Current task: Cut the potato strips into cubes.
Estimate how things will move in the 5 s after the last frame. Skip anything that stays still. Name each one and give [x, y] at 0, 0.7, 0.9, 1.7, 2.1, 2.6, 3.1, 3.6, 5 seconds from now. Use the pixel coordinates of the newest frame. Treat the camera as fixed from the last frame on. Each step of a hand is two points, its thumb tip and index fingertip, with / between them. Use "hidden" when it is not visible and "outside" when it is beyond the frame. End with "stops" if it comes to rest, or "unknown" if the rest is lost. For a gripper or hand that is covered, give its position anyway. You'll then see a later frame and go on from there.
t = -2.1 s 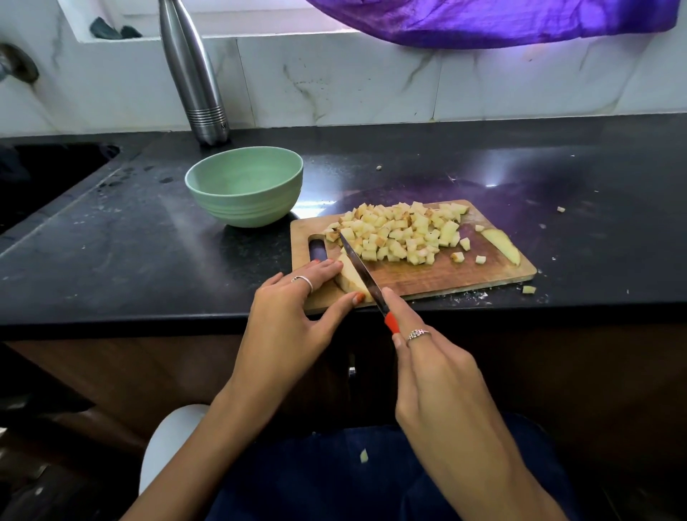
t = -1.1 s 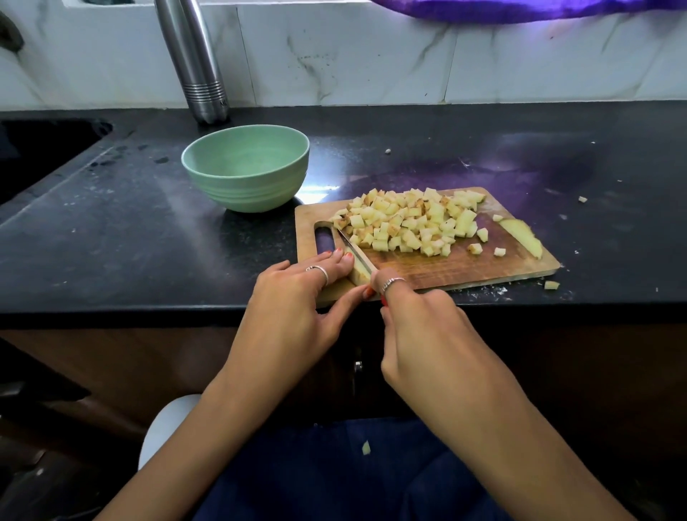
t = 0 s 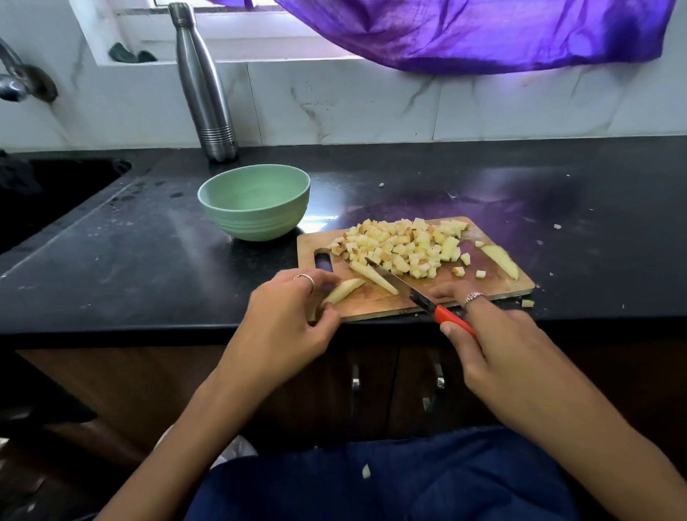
knife with orange handle: [430, 307] [366, 300] [381, 311] [380, 307] [366, 303] [373, 309] [361, 308] [385, 306] [368, 309]
left hand: [335, 306]/[342, 279] [343, 293]/[334, 289] [341, 292]/[336, 286] [344, 293]/[343, 280] [343, 294]/[341, 280] [346, 291]/[342, 277] [330, 296]/[329, 288] [340, 293]/[336, 289] [336, 299]/[332, 293]
right hand: [438, 309]/[424, 276] [373, 326]/[362, 263] [390, 331]/[378, 265] [389, 329]/[376, 267] [373, 317]/[359, 267] [375, 335]/[367, 275] [364, 332]/[354, 278] [383, 319]/[376, 271] [366, 318]/[357, 273]

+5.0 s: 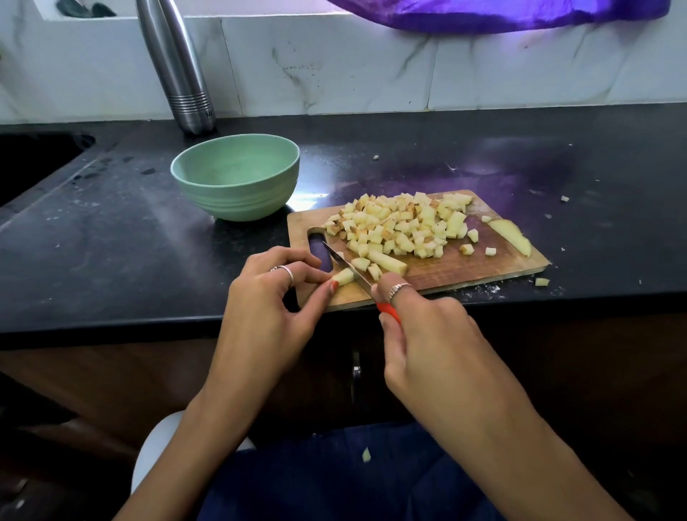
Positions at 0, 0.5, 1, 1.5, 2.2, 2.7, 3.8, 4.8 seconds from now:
knife with orange handle: [374, 295] [374, 298] [379, 287] [359, 291] [357, 290] [362, 303] [423, 303] [530, 238]
left hand: [335, 284]/[331, 278] [335, 283]/[334, 277] [333, 284]/[334, 277] [335, 282]/[333, 278] [335, 282]/[335, 276] [335, 281]/[336, 278] [352, 268]/[356, 260] [422, 256]/[428, 249]
right hand: [372, 305]/[360, 255] [375, 323]/[360, 263] [378, 300]/[361, 259] [360, 315]/[347, 256] [352, 322]/[340, 268] [359, 321]/[342, 276] [429, 299]/[413, 294] [538, 238]/[523, 223]

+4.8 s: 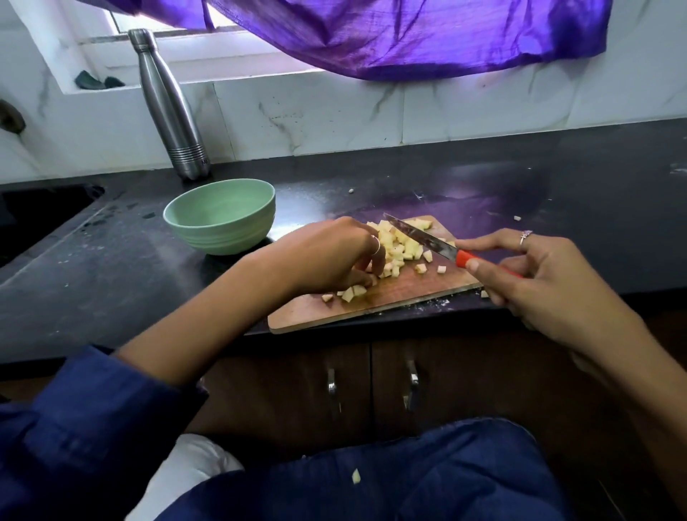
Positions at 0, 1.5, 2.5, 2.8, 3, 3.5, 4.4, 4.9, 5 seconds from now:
knife with orange handle: [457, 256] [370, 305] [425, 266] [448, 242] [464, 228] [484, 247] [478, 269] [467, 247] [469, 246]
straight potato strip: hidden [302, 184] [364, 199] [365, 198] [366, 197] [372, 196] [309, 181] [278, 268] [285, 267]
left hand: [378, 277]/[385, 270] [309, 160]/[319, 164] [380, 207]/[397, 218] [381, 208]/[397, 218] [381, 207]/[399, 216] [385, 208]/[405, 216] [334, 184]/[344, 201] [299, 288]/[285, 283] [301, 289]/[282, 286]
right hand: [463, 256]/[450, 243] [374, 318]/[368, 302] [441, 271]/[428, 269] [467, 240]/[454, 241] [478, 234]/[471, 230] [500, 245]/[486, 244] [492, 261]/[486, 271] [485, 247]/[479, 257] [487, 244]/[482, 253]

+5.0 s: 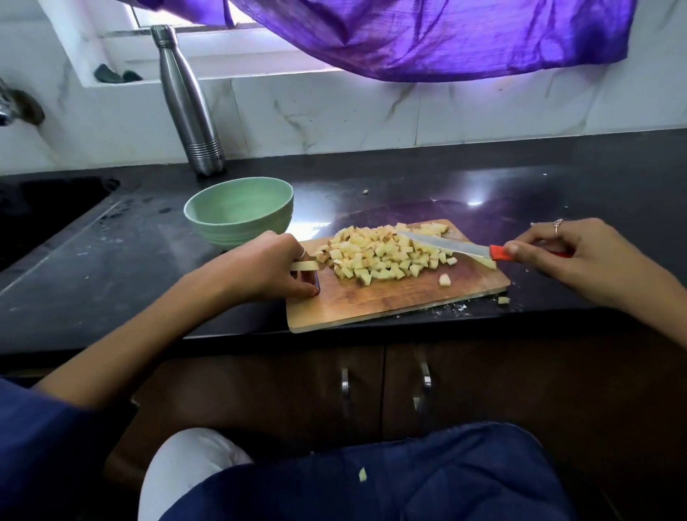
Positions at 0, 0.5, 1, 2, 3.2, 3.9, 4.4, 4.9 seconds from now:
knife with orange handle: [489, 252] [497, 253] [480, 267] [475, 241] [511, 228] [505, 246] [460, 285] [393, 330]
straight potato strip: [304, 266] [310, 258] [373, 202] hidden [421, 298] [428, 198] [337, 280] [329, 300]
left hand: [318, 289]/[299, 285] [320, 289]/[307, 287] [387, 216]/[381, 220] [351, 468]/[360, 462] [439, 291]/[456, 267] [437, 213]/[436, 203] [343, 286]/[349, 273] [335, 301]/[332, 292]
right hand: [509, 251]/[501, 259] [514, 249]/[508, 262] [498, 267]/[492, 271] [493, 242]/[488, 246] [529, 239]/[521, 235] [519, 255]/[512, 261] [467, 304]/[466, 311] [395, 361]/[380, 318]

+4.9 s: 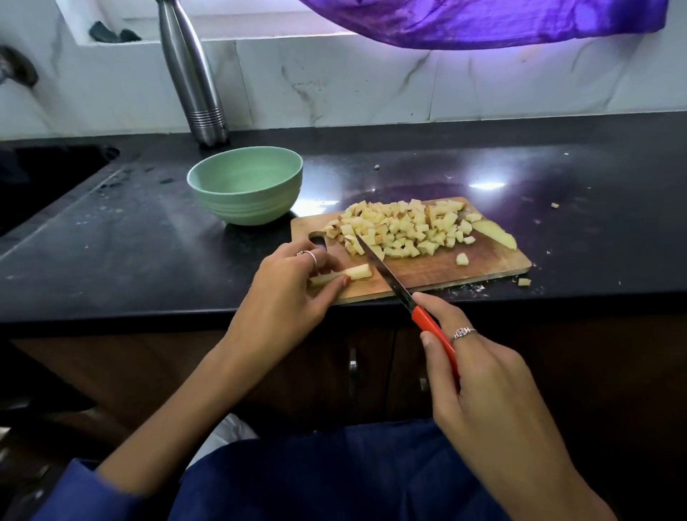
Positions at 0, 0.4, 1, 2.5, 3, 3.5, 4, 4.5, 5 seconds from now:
knife with orange handle: [413, 308] [403, 306] [398, 291] [396, 296] [394, 286] [377, 294] [391, 299] [387, 297] [385, 290]
left hand: [348, 277]/[345, 268] [346, 279]/[343, 272] [346, 276]/[344, 267] [346, 275]/[342, 265] [337, 282]/[334, 264] [333, 279]/[332, 271] [345, 280]/[342, 272] [338, 281]/[338, 272] [338, 281]/[339, 273]
right hand: [416, 340]/[398, 295] [413, 357]/[399, 308] [409, 323]/[396, 283] [405, 334]/[392, 291] [404, 331]/[394, 285] [387, 322]/[382, 296] [411, 382]/[398, 315] [403, 350]/[390, 297] [392, 339]/[386, 291]

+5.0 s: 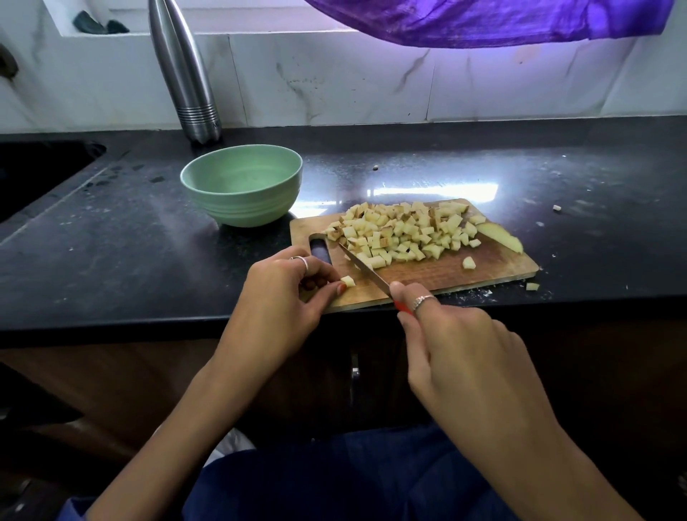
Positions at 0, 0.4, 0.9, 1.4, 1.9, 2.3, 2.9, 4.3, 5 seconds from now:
knife with orange handle: [393, 297] [384, 314] [420, 297] [501, 295] [509, 293] [513, 299] [525, 257] [548, 291] [531, 316]
flat potato wedge: [500, 236] [500, 236] [500, 236] [500, 236] [500, 236] [506, 240] [490, 159] [419, 272] [425, 273]
left hand: [342, 286]/[343, 279] [341, 286]/[342, 280] [350, 282]/[352, 276] [359, 260]/[359, 252] [422, 213]/[429, 200] [497, 236]/[519, 235] [489, 160]/[497, 145] [418, 274]/[421, 264] [416, 275]/[412, 262]
right hand: [400, 348]/[394, 298] [398, 368]/[396, 310] [429, 299]/[414, 291] [533, 305]/[491, 285] [524, 313]/[497, 288] [527, 317]/[505, 291] [538, 271]/[521, 253] [604, 318]/[546, 311] [566, 325]/[534, 355]

